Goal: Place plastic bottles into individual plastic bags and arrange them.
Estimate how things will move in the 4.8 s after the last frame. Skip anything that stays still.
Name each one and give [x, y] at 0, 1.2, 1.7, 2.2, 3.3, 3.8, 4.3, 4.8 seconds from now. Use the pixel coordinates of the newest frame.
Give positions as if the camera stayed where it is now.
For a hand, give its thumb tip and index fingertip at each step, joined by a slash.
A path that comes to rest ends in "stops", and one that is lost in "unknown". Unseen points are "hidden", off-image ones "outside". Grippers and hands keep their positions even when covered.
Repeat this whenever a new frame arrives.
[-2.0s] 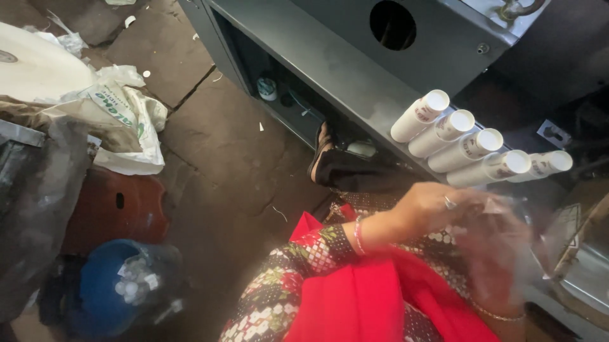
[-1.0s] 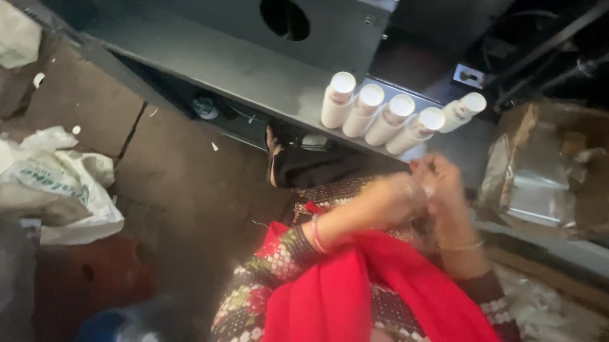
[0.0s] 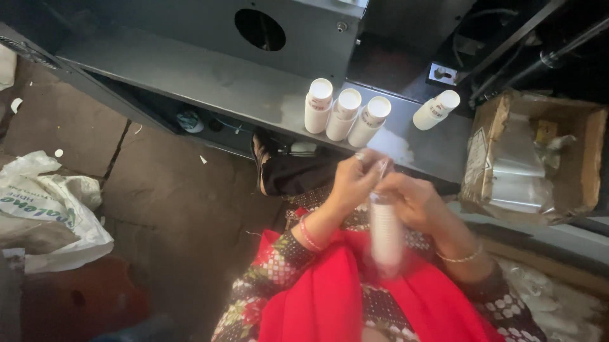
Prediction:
white paper cup stack: [369, 122] [391, 88] [390, 80] stops
white paper cup stack: hidden outside hidden hidden [396, 118] [392, 103] [390, 103] [372, 113]
left hand: [384, 163]/[387, 161] [404, 129]/[398, 130] [388, 140]/[387, 135] [396, 99]/[399, 109] [372, 150]/[360, 131] [361, 131]/[357, 137] [364, 127]/[366, 139] [364, 135]/[360, 151]
right hand: [385, 194]/[382, 188] outside unknown

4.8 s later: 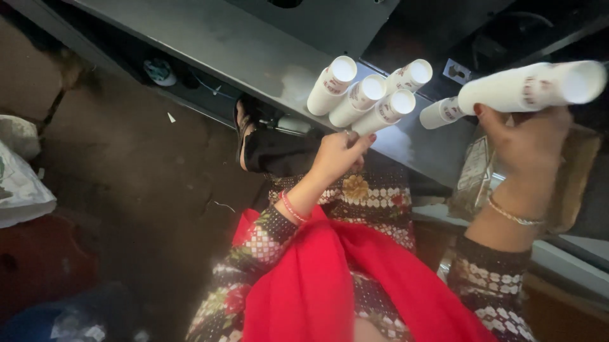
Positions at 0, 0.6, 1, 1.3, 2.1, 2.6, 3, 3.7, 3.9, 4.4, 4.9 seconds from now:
short white paper cup stack: [441, 113] hidden hidden hidden [449, 99] [448, 105] stops
white paper cup stack: [528, 89] [418, 123] stops
clear plastic bag: hidden hidden hidden hidden hidden hidden [522, 145] [407, 205] [424, 199] [395, 206] [449, 165]
left hand: [373, 136]/[363, 151] [376, 142]/[371, 153] [394, 142]/[383, 155] [396, 145]/[387, 159] [399, 138]/[390, 158] [377, 159]/[372, 168] [376, 159]/[369, 171] [389, 170]/[386, 173] [394, 172]/[401, 165] [391, 171]/[389, 180] [410, 156]/[415, 156]
right hand: [470, 107]/[506, 80] [402, 146]/[409, 121] [418, 145]/[428, 106] [412, 135]/[432, 112] [447, 102]/[475, 89] [509, 161]/[516, 150] [524, 157]/[523, 158] [441, 201]/[425, 199] [421, 172]/[408, 168] [402, 186]/[404, 185] [447, 129]/[449, 132]

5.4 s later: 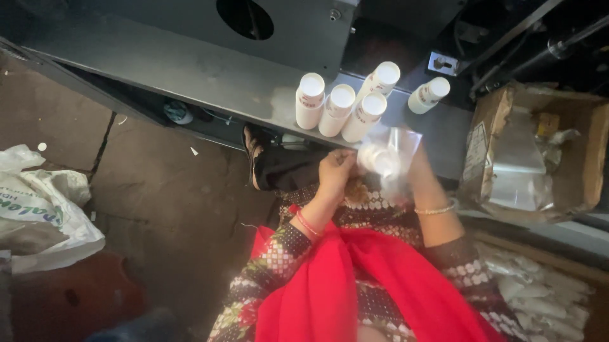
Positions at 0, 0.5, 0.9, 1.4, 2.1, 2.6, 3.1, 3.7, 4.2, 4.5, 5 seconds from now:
white paper cup stack: [379, 82] [379, 82] [379, 82] [379, 82] [379, 82] [379, 82] [379, 82] [379, 82] [394, 124] [387, 136] [387, 136]
white paper cup stack: [379, 159] [383, 232] [374, 228] hidden hidden hidden hidden hidden hidden hidden hidden
clear plastic bag: [390, 158] [383, 227] [374, 228] hidden hidden hidden hidden hidden hidden hidden hidden
clear plastic bag: hidden hidden hidden hidden [525, 123] [428, 189] [409, 191] [386, 194] [389, 215] [405, 219] [388, 212]
left hand: [355, 158]/[357, 152] [382, 164]/[385, 156] [401, 208]/[398, 192] [384, 177]/[386, 178] [382, 175]/[383, 177] [411, 180]/[412, 168] [343, 156]/[350, 155] [378, 172]/[374, 175] [376, 193]/[369, 193] [380, 198]/[394, 192] [375, 181]/[377, 172]
right hand: [394, 141]/[389, 131] [389, 184]/[387, 182] [395, 216]/[399, 205] [534, 188]/[535, 189] [526, 139]/[528, 137] [459, 191]/[460, 189] [452, 193]/[458, 191] [417, 183]/[417, 184] [399, 123]/[409, 106] [414, 148]/[422, 135] [403, 189]/[399, 193]

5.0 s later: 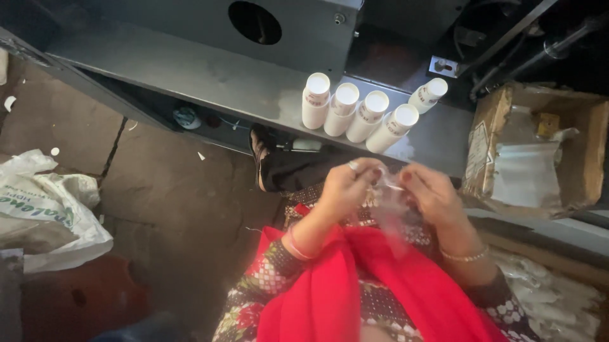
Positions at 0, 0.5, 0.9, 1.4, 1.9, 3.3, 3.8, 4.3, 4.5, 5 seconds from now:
white paper cup stack: [392, 129] [392, 129] [391, 127] [385, 183] [392, 221] hidden hidden hidden hidden hidden
white paper cup stack: [367, 117] [367, 117] [367, 117] [367, 117] [367, 117] [367, 117] [367, 117] [367, 117] [367, 117] [375, 145]
clear plastic bag: [391, 204] [400, 218] [404, 137] [385, 183] [397, 211] hidden hidden hidden hidden hidden
clear plastic bag: hidden hidden hidden hidden hidden [382, 194] [393, 210] [393, 193] [419, 165] [373, 136]
left hand: [379, 174]/[381, 166] [394, 194]/[389, 193] [380, 131]/[386, 129] [368, 154]/[370, 150] [402, 200]/[402, 181] [362, 161]/[362, 162] [375, 169]/[379, 158] [390, 191]/[386, 188] [383, 157]/[385, 157] [347, 150]/[349, 151]
right hand: [406, 181]/[402, 185] [386, 164]/[390, 169] [411, 101]/[412, 102] [395, 140]/[395, 138] [431, 150]/[435, 150] [396, 192]/[393, 192] [397, 175]/[392, 181] [382, 162]/[383, 163] [399, 126]/[401, 130] [372, 140]/[377, 135]

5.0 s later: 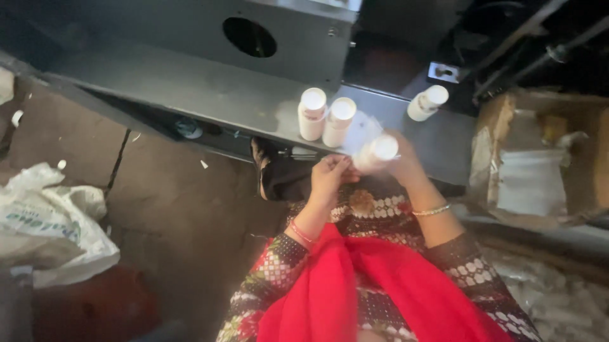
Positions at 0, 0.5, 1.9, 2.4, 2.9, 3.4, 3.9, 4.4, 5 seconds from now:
white paper cup stack: [375, 154] [391, 224] hidden hidden hidden hidden hidden hidden hidden
white paper cup stack: hidden hidden hidden hidden outside [395, 140] [386, 122] [384, 113] [368, 118]
clear plastic bag: [373, 144] [392, 221] hidden hidden hidden hidden hidden hidden hidden
left hand: [348, 160]/[350, 160] [383, 161]/[386, 160] [445, 208]/[446, 204] [433, 209]/[433, 205] [414, 147]/[416, 151] [332, 150]/[326, 142] [341, 156]/[335, 143] [335, 146]/[334, 153] [342, 136]/[346, 147]
right hand: [372, 149]/[377, 143] [390, 176]/[390, 173] unknown

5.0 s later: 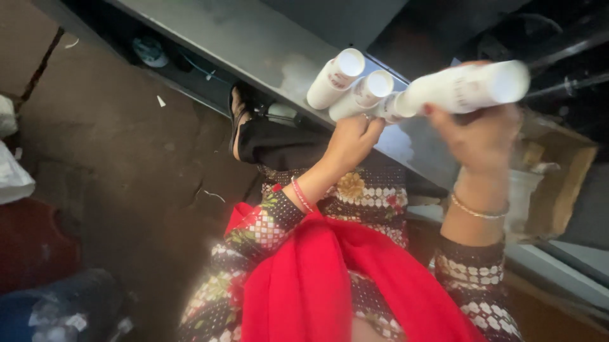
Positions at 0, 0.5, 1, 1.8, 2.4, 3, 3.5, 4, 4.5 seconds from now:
short white paper cup stack: hidden [412, 116] [373, 123] stops
white paper cup stack: [395, 107] [407, 78] stops
left hand: [383, 121]/[378, 134] [388, 141]/[379, 141] [359, 146]/[357, 142] [319, 92]/[327, 74] [343, 123]/[349, 115] [353, 130]/[358, 124] [371, 137]/[374, 132] [384, 138]/[389, 139] [388, 169]/[391, 180]
right hand: [423, 111]/[456, 77] [412, 117]/[442, 99] [364, 135]/[383, 120] [381, 99]/[394, 88] [413, 114]/[425, 111] outside unknown

